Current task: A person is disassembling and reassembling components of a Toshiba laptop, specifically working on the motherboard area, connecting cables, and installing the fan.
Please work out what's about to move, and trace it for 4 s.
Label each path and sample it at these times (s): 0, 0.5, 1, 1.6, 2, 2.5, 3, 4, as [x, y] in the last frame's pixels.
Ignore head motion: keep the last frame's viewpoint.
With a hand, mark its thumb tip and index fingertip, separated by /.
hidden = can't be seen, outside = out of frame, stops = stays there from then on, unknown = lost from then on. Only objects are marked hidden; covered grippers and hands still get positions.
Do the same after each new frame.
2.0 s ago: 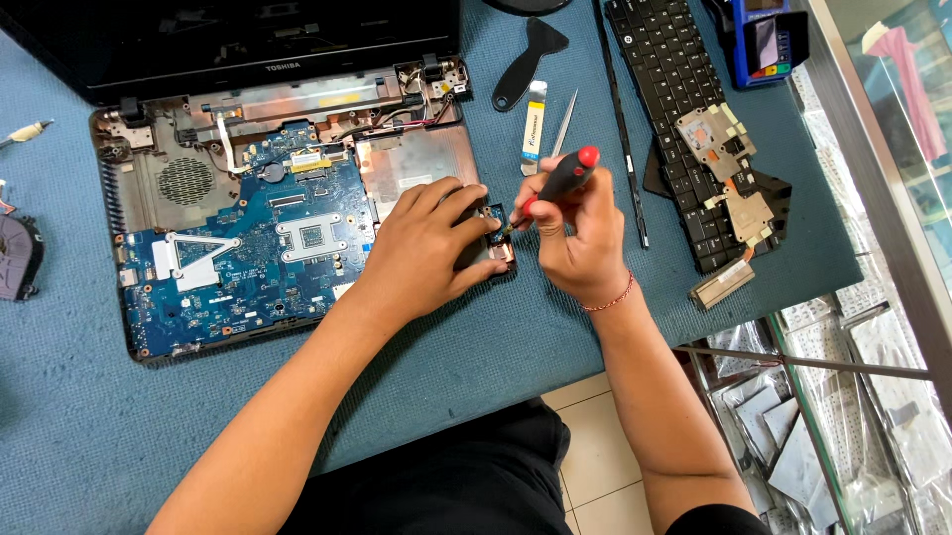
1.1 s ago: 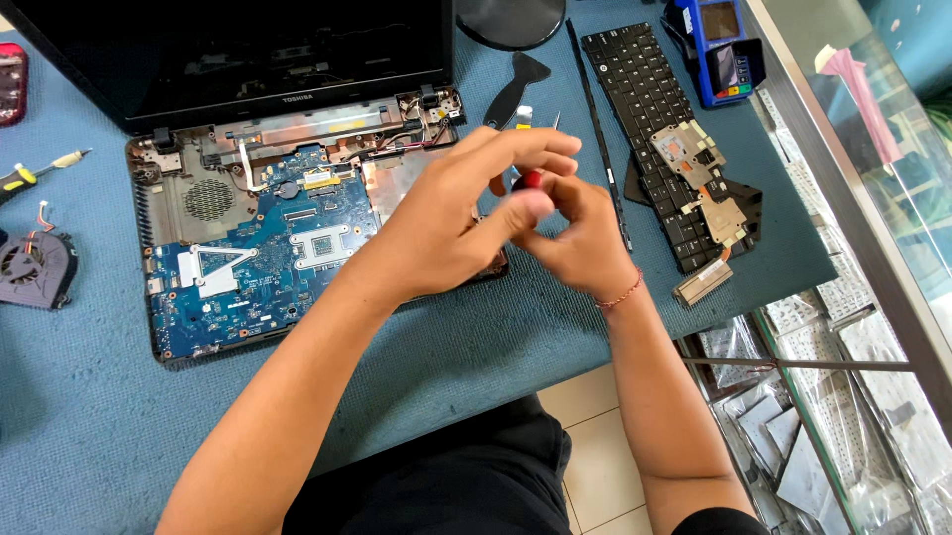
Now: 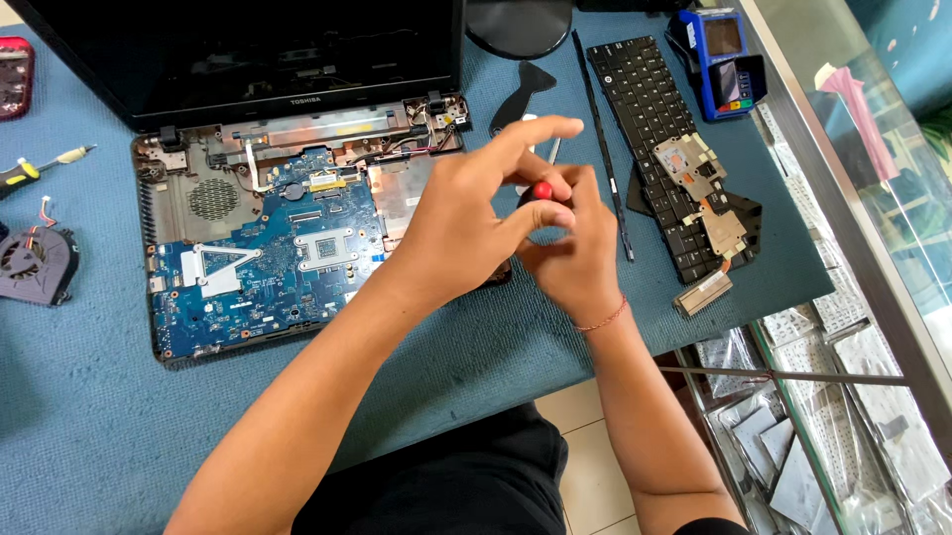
red and black screwdriver: [537, 195] [539, 224] [535, 226] [612, 209] [530, 244] [543, 225] [547, 205] [515, 209]
white ribbon cable with blue tip: hidden [382, 260] [382, 260] [403, 255] [417, 253] [435, 250] [377, 247] [327, 242]
left hand: [560, 219]/[568, 131] [548, 197]/[587, 125] [557, 198]/[584, 131] [484, 246]/[488, 240] [477, 260]/[483, 243] [413, 279]/[409, 237] [355, 262]/[348, 258] [344, 261]/[342, 261]
right hand: [524, 228]/[557, 200] [525, 224]/[523, 202] [526, 255]/[525, 229] [570, 211]/[575, 202] [518, 254]/[518, 250] [538, 246]/[514, 233] [539, 217]/[569, 222] [401, 254]/[406, 247]

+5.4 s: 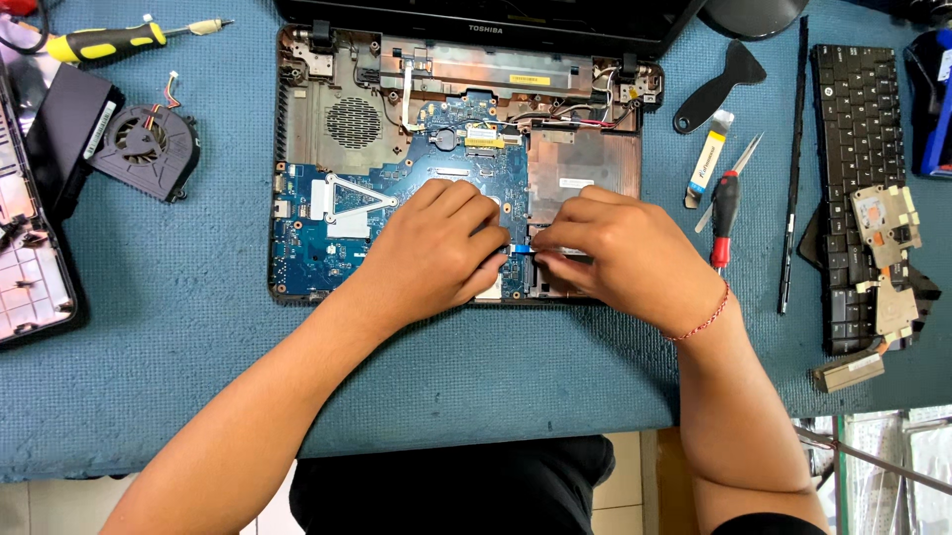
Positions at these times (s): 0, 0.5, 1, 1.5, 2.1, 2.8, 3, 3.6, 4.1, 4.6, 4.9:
right hand: [547, 258]/[560, 258] [547, 259]/[558, 258] [550, 257]/[560, 253] [547, 255]/[560, 253] [546, 257]/[560, 257] [543, 256]/[549, 255] [539, 256]/[547, 255] [535, 258]/[536, 255] stops

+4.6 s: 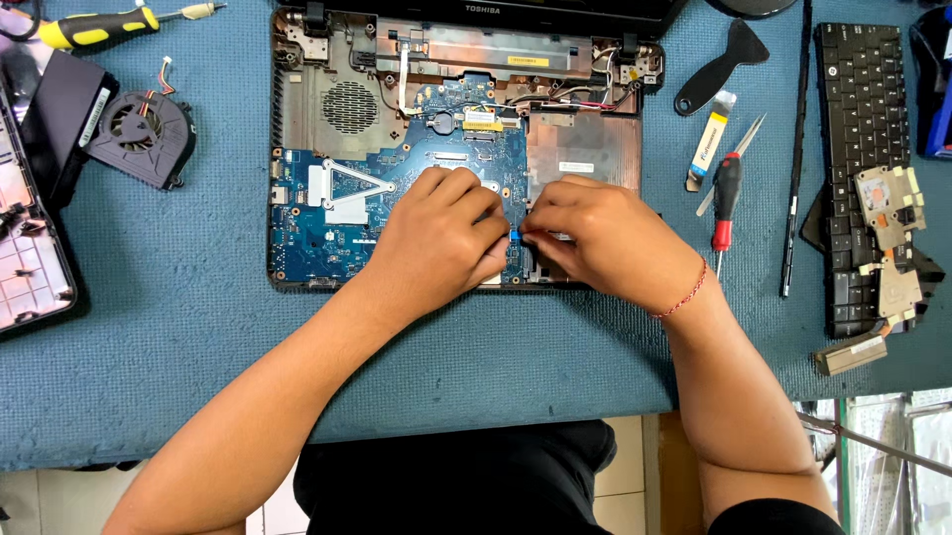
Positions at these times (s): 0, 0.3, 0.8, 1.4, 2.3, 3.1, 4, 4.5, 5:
left hand: [507, 223]/[497, 229] [508, 222]/[496, 228] [509, 221]/[497, 227] [508, 225]/[497, 226] [514, 234]/[507, 224] [504, 250]/[505, 229] [434, 165]/[431, 166] [389, 134]/[392, 134] [459, 174]/[453, 168]
right hand: [536, 239]/[537, 239] [534, 238]/[536, 235] [534, 238]/[538, 237] [535, 240]/[538, 239] [536, 241]/[542, 240] [537, 237]/[545, 240] [550, 217]/[544, 214] [526, 243]/[526, 237] [687, 124]/[729, 112]

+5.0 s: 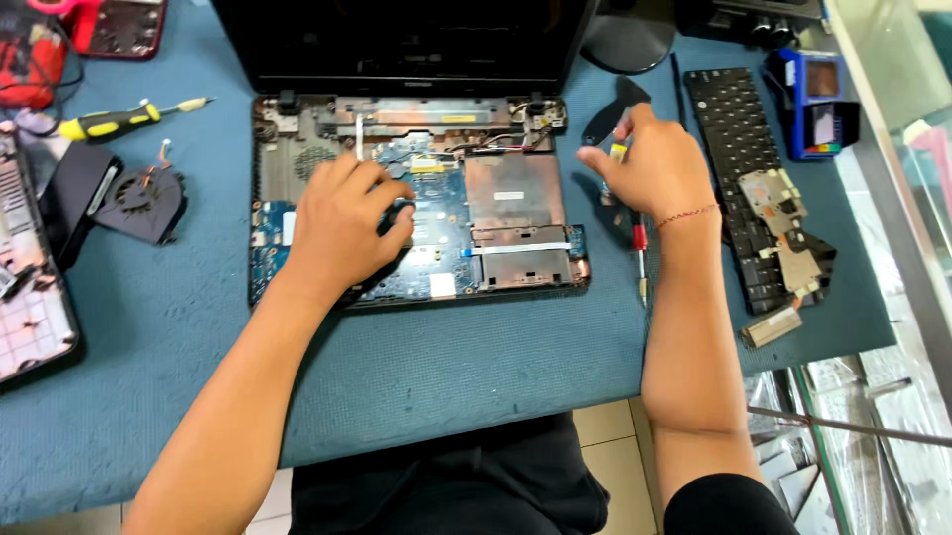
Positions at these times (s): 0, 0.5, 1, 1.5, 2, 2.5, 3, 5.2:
red and black screwdriver: [638, 233] [638, 233] [635, 213] [495, 154] [402, 171] [479, 156] [584, 74] hidden
laptop cooling fan: [141, 205] [141, 205] [141, 205] [141, 205] [141, 205] [141, 205] [141, 205] [154, 182]
left hand: [410, 205]/[405, 201] [398, 191]/[398, 185] [273, 137]/[275, 131] [429, 222]/[415, 187] [307, 142]/[309, 150] [257, 138]/[257, 150] [158, 96]/[210, 63] [190, 223]/[150, 161]
right hand: [590, 152]/[619, 139] [624, 203]/[645, 188] [626, 173]/[620, 152] [560, 119]/[561, 98] [476, 197]/[481, 165] [502, 190]/[494, 162] [579, 108]/[586, 102] unknown

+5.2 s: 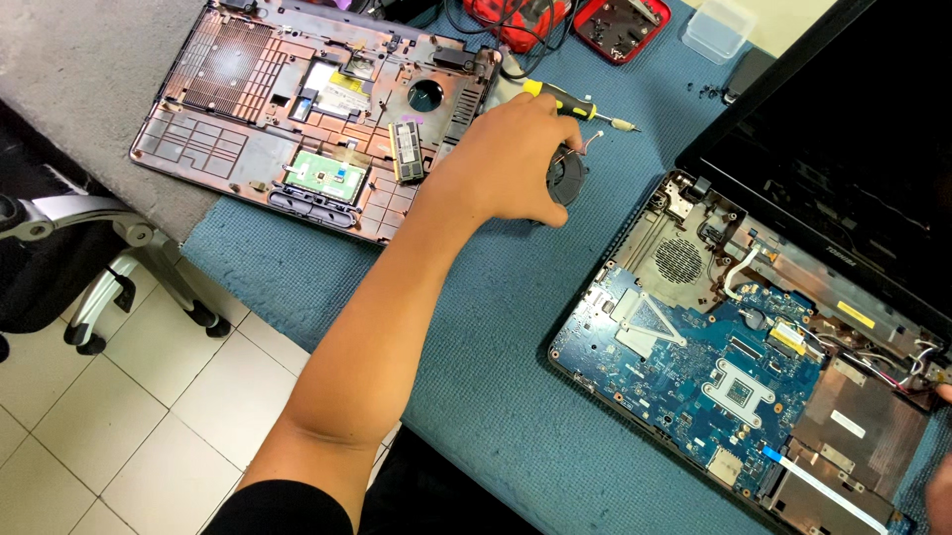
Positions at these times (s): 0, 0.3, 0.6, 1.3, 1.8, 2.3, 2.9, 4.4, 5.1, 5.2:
red and black screwdriver: hidden hidden [881, 355] [623, 236] [666, 233] [845, 318] [838, 346] [758, 274] [741, 281] [742, 281]
laptop cooling fan: [559, 174] [570, 173] [566, 153] [551, 120] [566, 138] [704, 272] [746, 294] [688, 234] [693, 240] [692, 242]
left hand: [552, 221]/[568, 154] [558, 219]/[593, 150] [567, 204]/[597, 128] [555, 127]/[575, 75] [576, 149]/[599, 99] [691, 298]/[762, 232] [716, 314]/[796, 275] [691, 238]/[688, 176] [681, 282]/[709, 185] [673, 292]/[716, 188]

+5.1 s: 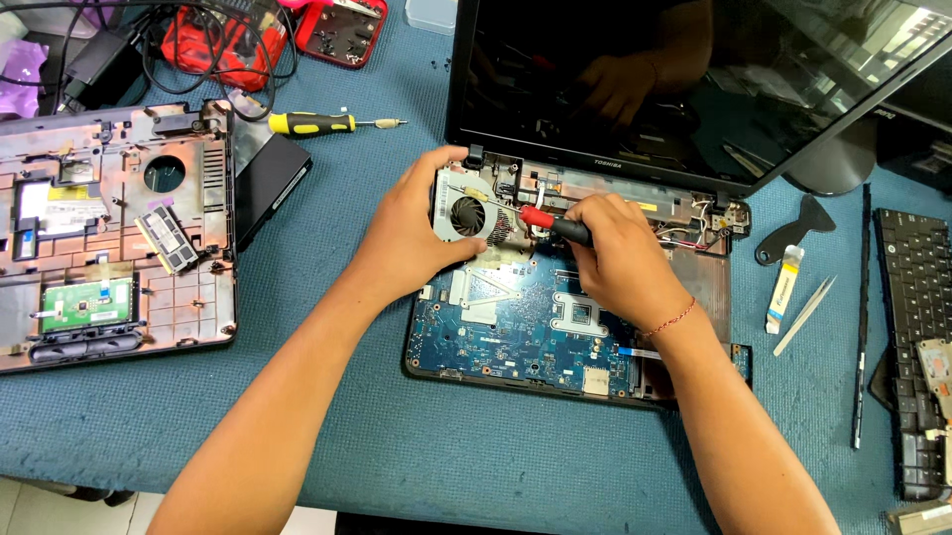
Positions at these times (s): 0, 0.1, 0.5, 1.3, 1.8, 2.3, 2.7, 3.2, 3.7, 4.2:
red and black screwdriver: [543, 218] [543, 218] [545, 216] [543, 218] [543, 226] [560, 237] [572, 236] [603, 254] [681, 271] [652, 256]
laptop cooling fan: [466, 210] [466, 211] [482, 216] [471, 206] [466, 207] [479, 218] [505, 229] [511, 241] [517, 253] [486, 195]
left hand: [483, 247]/[462, 153] [482, 258]/[468, 153] [491, 255]/[487, 157] [481, 235]/[472, 173] [481, 219]/[473, 190] [481, 218]/[475, 208] [506, 232]/[507, 219] [530, 238]/[526, 228] [537, 252]/[543, 243] [500, 205]/[470, 181]
right hand: [575, 243]/[571, 230] [578, 239]/[572, 227] [579, 236]/[577, 229] [577, 239]/[574, 231] [576, 243]/[572, 240] [568, 237]/[598, 236] [583, 225]/[559, 200] [569, 243]/[543, 232] [553, 259]/[534, 250] [574, 241]/[590, 213]

